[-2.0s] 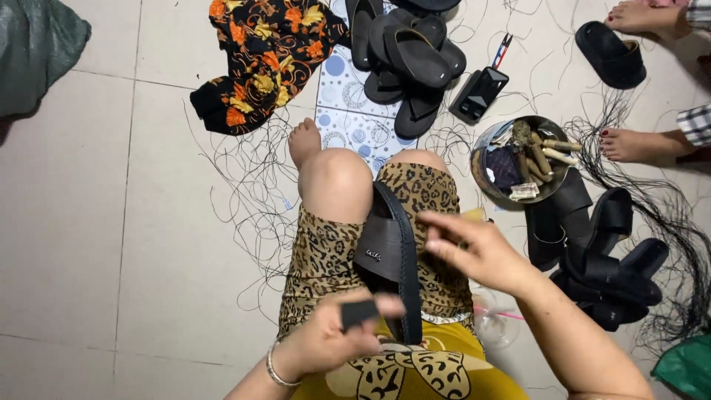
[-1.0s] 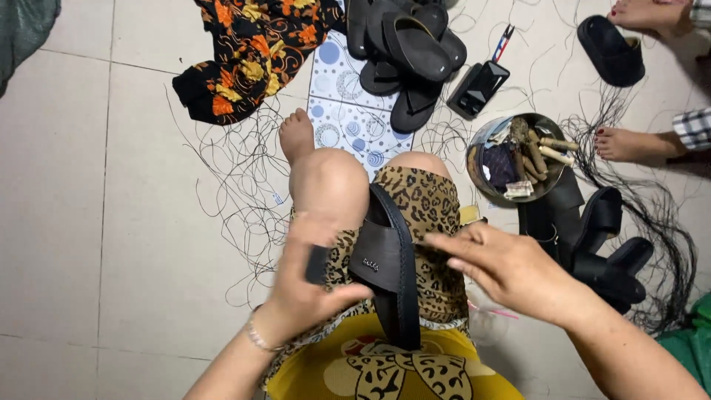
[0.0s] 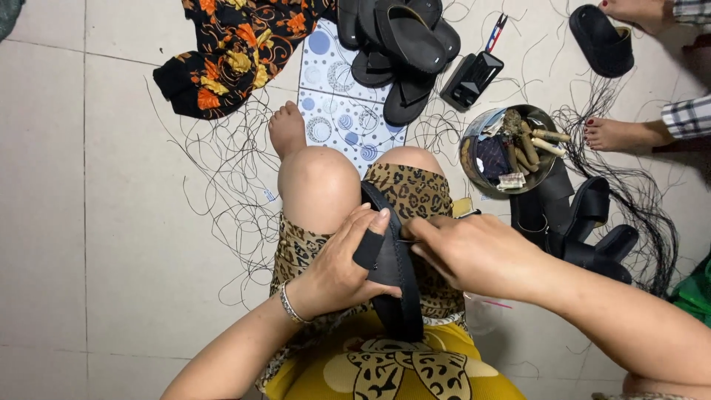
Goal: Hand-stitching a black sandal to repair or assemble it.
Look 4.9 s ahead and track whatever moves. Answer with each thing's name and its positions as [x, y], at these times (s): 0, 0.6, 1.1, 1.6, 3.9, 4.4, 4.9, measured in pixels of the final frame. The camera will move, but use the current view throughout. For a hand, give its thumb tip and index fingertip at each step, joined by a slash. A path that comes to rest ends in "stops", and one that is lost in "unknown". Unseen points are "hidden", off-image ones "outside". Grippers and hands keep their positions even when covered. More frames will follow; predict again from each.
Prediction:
black slide sandal: [394, 264] [393, 270] [394, 277] [393, 271] [387, 281] [387, 281] [388, 269]
left hand: [409, 291]/[389, 211] [338, 330]/[336, 327] [337, 341]/[340, 341] [391, 270]/[381, 267] [268, 265]/[268, 250] [355, 303]/[351, 288] [361, 338]/[362, 336]
right hand: [424, 245]/[411, 236] [417, 257]/[395, 219] [414, 257]/[398, 229] [412, 249]/[391, 226] unknown

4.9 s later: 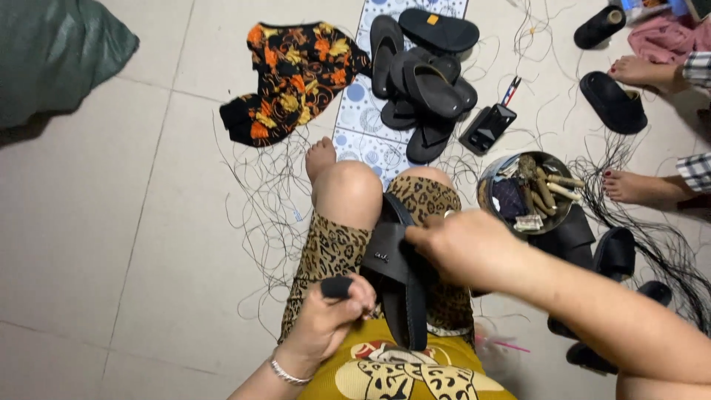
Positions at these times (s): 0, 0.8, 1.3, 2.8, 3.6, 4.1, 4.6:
black slide sandal: [396, 267] [398, 269] [400, 269] [425, 250] [418, 249] [412, 250] [407, 248]
wooden-handled stitching awl: [436, 249] [436, 249] [436, 249] [436, 249] [465, 232] stops
left hand: [364, 304]/[365, 307] [396, 277]/[392, 281] [402, 285]/[399, 290] [421, 219]/[407, 234] [412, 215]/[398, 231] [404, 210]/[408, 203] [216, 181]/[217, 177]
right hand: [435, 253]/[421, 241] [429, 256]/[427, 243] [455, 262]/[426, 243] [398, 257]/[397, 284] [451, 231]/[455, 227] [445, 230]/[449, 226] [449, 238]/[442, 209]

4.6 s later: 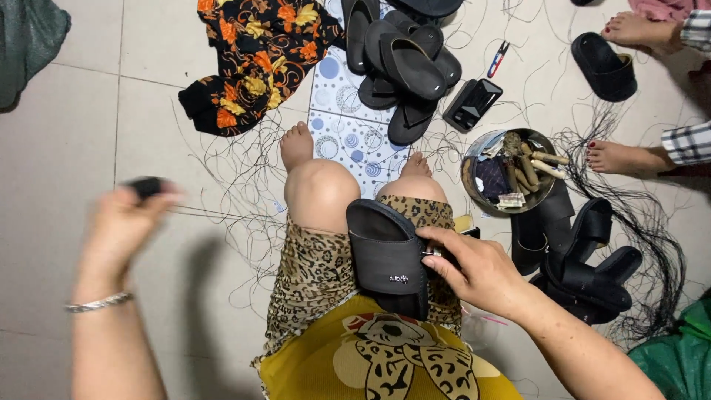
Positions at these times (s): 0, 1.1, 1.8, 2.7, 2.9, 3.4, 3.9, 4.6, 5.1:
wooden-handled stitching awl: [442, 252] [430, 256] hidden [445, 269] [446, 283] [433, 266] [621, 249] hidden hidden
black stitching thread: [239, 216] hidden hidden [419, 252] [408, 263] [414, 260] [310, 215] [328, 216] [316, 228]
left hand: [180, 206]/[180, 200] [366, 228]/[381, 220] [379, 244]/[356, 243] [358, 238]/[370, 211] [346, 240]/[355, 211] [356, 236]/[366, 214] [244, 180]/[253, 169] [295, 189]/[295, 229] [320, 241]/[290, 207]
right hand: [429, 264]/[421, 231] [420, 264]/[416, 235] [446, 278]/[418, 243] [427, 266]/[423, 272] [420, 286]/[417, 291] [431, 284]/[423, 282] [668, 211]/[662, 215] [438, 253]/[427, 276] [473, 243]/[465, 213]

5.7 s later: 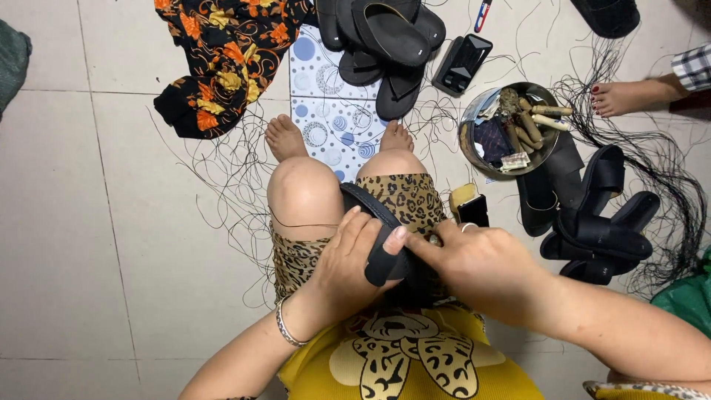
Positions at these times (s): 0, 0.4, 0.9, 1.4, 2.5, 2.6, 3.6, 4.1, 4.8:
wooden-handled stitching awl: hidden hidden [441, 243] hidden [503, 254] [508, 257] [655, 207] [623, 196] [574, 180]
left hand: [408, 265]/[406, 227] [407, 272]/[398, 227] [376, 253]/[380, 250] [320, 243]/[300, 254] [390, 213]/[367, 229] [385, 212]/[369, 223] [248, 204]/[246, 184] [370, 274]/[377, 223] [163, 215]/[157, 215]
right hand: [441, 250]/[414, 242] [404, 242]/[392, 220] [422, 247]/[415, 227] [432, 250]/[427, 226] [496, 264]/[474, 239] [488, 262]/[469, 233] [695, 161]/[708, 155] [434, 268]/[426, 270] [552, 191]/[553, 162]

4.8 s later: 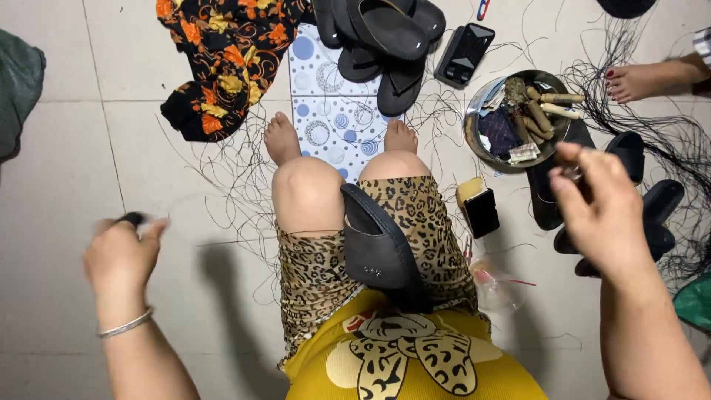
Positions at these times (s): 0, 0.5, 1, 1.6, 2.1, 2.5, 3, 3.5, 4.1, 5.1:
black slide sandal: [381, 249] [385, 259] [385, 259] [386, 251] [393, 258] [389, 264] [386, 265] [391, 255] [388, 256] [397, 263]
wooden-handled stitching awl: [572, 173] [439, 252] [440, 249] [428, 252] [436, 255] [453, 255] [477, 254] [460, 253] [437, 252] [439, 259]
left hand: [167, 219]/[162, 220] [381, 237]/[351, 229] [391, 229]/[349, 224] [348, 245]/[319, 247] [350, 225]/[360, 233] [371, 233]/[352, 236] [372, 235]/[346, 236] [274, 199]/[273, 188] [393, 217]/[352, 216] [370, 232]/[368, 236]
right hand: [550, 186]/[550, 155] [454, 268]/[414, 245] [446, 270]/[417, 244] [419, 265]/[424, 250] [428, 266]/[430, 239] [417, 265]/[413, 240] [492, 271]/[459, 229] [463, 267]/[441, 243] [453, 263]/[427, 247] [431, 268]/[431, 240]

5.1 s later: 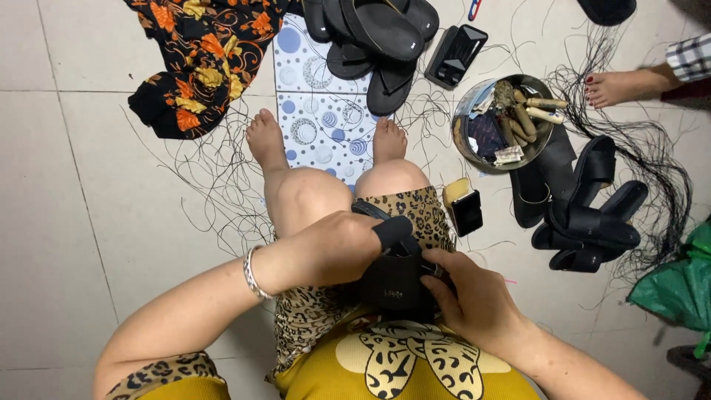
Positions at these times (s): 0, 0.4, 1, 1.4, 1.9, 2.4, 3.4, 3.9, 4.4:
black slide sandal: [393, 273] [392, 280] [390, 273] [385, 263] [385, 263] [385, 263] [390, 258] [389, 261] [395, 265]
wooden-handled stitching awl: [438, 270] [450, 274] [473, 281] [471, 269] [468, 254] [466, 239] [453, 264] [430, 260] [437, 267]
black stitching thread: hidden hidden [449, 287] [357, 248] [340, 232] [320, 213] [306, 219] [282, 205] [279, 209]
left hand: [369, 246]/[368, 252] [387, 256]/[387, 259] [367, 245]/[380, 216] [345, 267]/[337, 263] [365, 225]/[386, 206] [225, 123]/[253, 128] [407, 301]/[422, 264] [358, 253]/[354, 255] [363, 249]/[365, 255]
right hand: [430, 281]/[428, 250] [434, 288]/[427, 257] [452, 293]/[450, 304] [448, 241]/[442, 235] [454, 254]/[450, 223] [448, 234]/[441, 255] [464, 279]/[424, 260] [420, 275]/[423, 251] [429, 278]/[429, 254]

